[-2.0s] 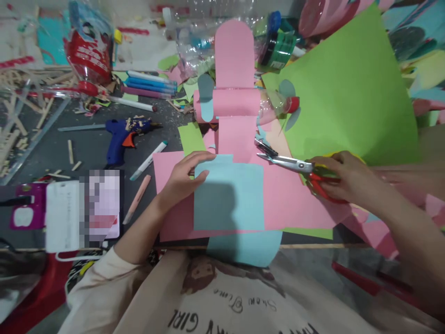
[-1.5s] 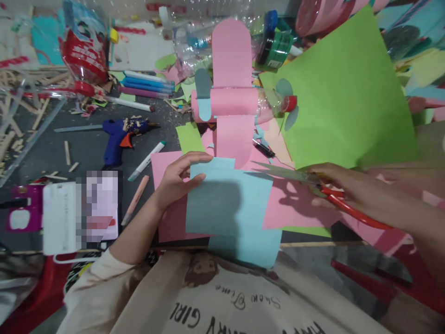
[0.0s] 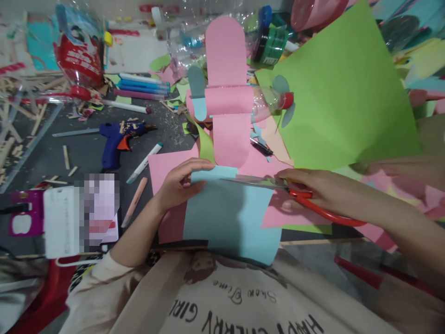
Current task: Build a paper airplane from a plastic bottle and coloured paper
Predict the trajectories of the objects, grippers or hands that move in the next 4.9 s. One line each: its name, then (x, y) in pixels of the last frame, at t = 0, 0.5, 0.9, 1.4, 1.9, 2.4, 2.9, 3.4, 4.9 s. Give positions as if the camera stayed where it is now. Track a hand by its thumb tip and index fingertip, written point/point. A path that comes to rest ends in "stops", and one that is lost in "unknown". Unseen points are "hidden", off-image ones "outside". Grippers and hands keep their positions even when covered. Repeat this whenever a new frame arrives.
scissors with red and yellow handles: (280, 184) (278, 183) (277, 181) (269, 181) (268, 183) (262, 183) (262, 182) (265, 180) (260, 180)
light blue paper sheet: (225, 210) (226, 209) (226, 206) (228, 207) (228, 207) (229, 207) (228, 208) (230, 200) (230, 201)
left hand: (207, 182)/(213, 169) (208, 182)/(214, 168) (209, 180)/(216, 167) (211, 183)/(221, 169) (211, 182)/(220, 168) (212, 184)/(224, 170) (211, 184)/(222, 170) (211, 179)/(216, 161) (211, 179)/(218, 162)
right hand: (277, 203)/(278, 193) (275, 202)/(277, 192) (275, 197)/(273, 186) (266, 197)/(265, 186) (264, 196)/(264, 188) (257, 199)/(255, 183) (259, 194)/(258, 188) (257, 197)/(258, 185) (252, 196)/(252, 184)

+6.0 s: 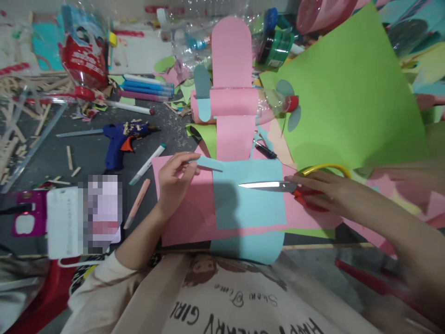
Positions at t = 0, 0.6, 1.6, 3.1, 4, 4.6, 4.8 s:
scissors with red and yellow handles: (279, 190) (290, 185) stops
light blue paper strip: (210, 164) (234, 157) (254, 86) (249, 88) stops
blue hot glue gun: (120, 139) (120, 139) hidden (174, 117) (151, 120) (183, 115) (179, 115)
plastic bottle airplane with pink wings: (234, 102) (234, 102) (226, 110) (225, 112) stops
left hand: (195, 162)/(200, 157) (190, 167)/(189, 143) unknown

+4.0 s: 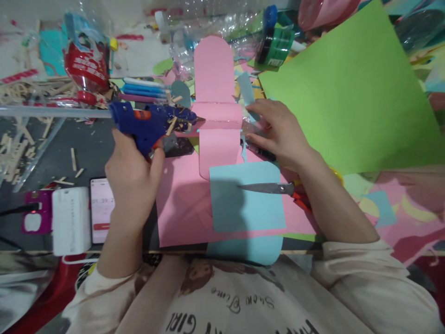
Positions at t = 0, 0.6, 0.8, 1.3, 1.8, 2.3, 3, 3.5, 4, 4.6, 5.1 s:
light blue paper strip: (246, 90) (245, 89) (245, 89) (245, 89) (257, 81) (261, 86) (264, 81) (235, 111) (231, 121) stops
blue hot glue gun: (148, 123) (179, 118) (175, 117) (147, 124) (115, 129) (126, 142) (129, 144) stops
plastic bottle airplane with pink wings: (220, 116) (220, 115) (221, 115) (219, 115) (228, 110) (233, 115) (229, 118) stops
left hand: (161, 151)/(132, 131) (184, 141)/(165, 130) (180, 144)/(159, 130) (158, 151)/(130, 129) (142, 150)/(110, 125) (142, 149)/(122, 146) (210, 151)/(215, 136) (214, 151)/(215, 137) (215, 152)/(215, 138) (219, 156)/(215, 130) (218, 154)/(215, 129)
right hand: (245, 134)/(237, 113) (243, 134)/(235, 112) (244, 134)/(236, 111) (244, 133)/(236, 112) (251, 129)/(248, 108) (258, 131)/(253, 109) (263, 120)/(262, 108) (247, 106)/(245, 110) (233, 116)/(227, 120) (238, 117)/(232, 118) (249, 115)/(250, 117)

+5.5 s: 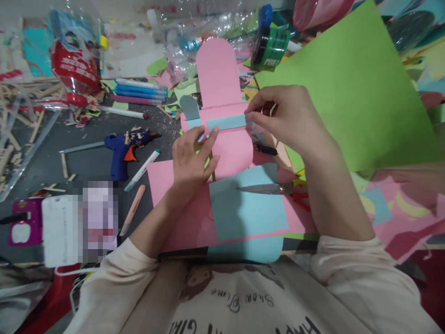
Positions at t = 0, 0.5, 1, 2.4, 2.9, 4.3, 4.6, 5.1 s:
right hand: (250, 118)/(250, 121) (258, 99)/(258, 103) (227, 123)/(235, 85) (227, 126)/(232, 88) (242, 124)/(239, 93) (226, 123)/(227, 93) (234, 125)/(232, 93) (229, 124)/(231, 94)

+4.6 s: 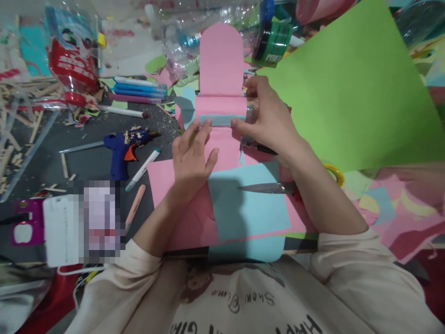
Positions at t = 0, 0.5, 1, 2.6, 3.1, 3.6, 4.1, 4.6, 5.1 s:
light blue paper strip: (222, 121) (223, 120) (227, 128) (228, 128) (228, 128) (228, 128) (228, 128) (229, 128) (229, 120)
plastic bottle airplane with pink wings: (222, 111) (223, 111) (226, 118) (227, 123) (227, 122) (227, 122) (227, 122) (227, 120) (227, 113)
left hand: (218, 152)/(211, 124) (216, 153)/(215, 124) (206, 148)/(208, 124) unknown
right hand: (235, 123)/(232, 91) (230, 123)/(232, 92) (239, 115)/(238, 97) (236, 126)/(233, 77) (226, 122)/(237, 80) (235, 124)/(235, 77) (238, 127)/(237, 83) (259, 133)/(247, 103) (281, 132)/(267, 93)

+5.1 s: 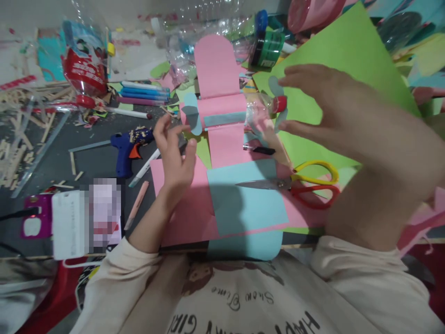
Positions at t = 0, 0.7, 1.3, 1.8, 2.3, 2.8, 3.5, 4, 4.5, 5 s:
scissors with red and yellow handles: (285, 184) (284, 184) (310, 160) stops
light blue paper sheet: (248, 197) (248, 197) (248, 197) (248, 197) (248, 197) (248, 197) (248, 197) (248, 197) (249, 208) (251, 208)
white marker with teal end: (145, 167) (157, 151) (178, 150) (228, 173) (254, 173) (254, 176) (270, 142) (295, 133) (260, 159) (260, 162)
translucent marker cap: (133, 182) (161, 176) (197, 168) hidden hidden hidden (164, 145) stops
black pen: (259, 149) (259, 149) (259, 149) (259, 149) (259, 149) (259, 149) (257, 148) (274, 138) (274, 142) (274, 142)
left hand: (193, 142)/(191, 129) (158, 154)/(159, 149) (173, 139)/(162, 131) (228, 167)/(222, 160) (236, 178)/(243, 171) (232, 182)/(245, 167) (219, 169)/(225, 160) (229, 180)/(235, 162) (227, 184)/(239, 174) (232, 190)/(243, 191)
right hand: (274, 129)/(261, 94) (279, 186)/(269, 180) (295, 156)/(296, 154) (230, 181)/(229, 181) (242, 172)/(236, 176) (243, 174)/(236, 178) (257, 153)/(254, 137) (283, 144)/(278, 135) (250, 169)/(239, 160) (249, 168)/(238, 159)

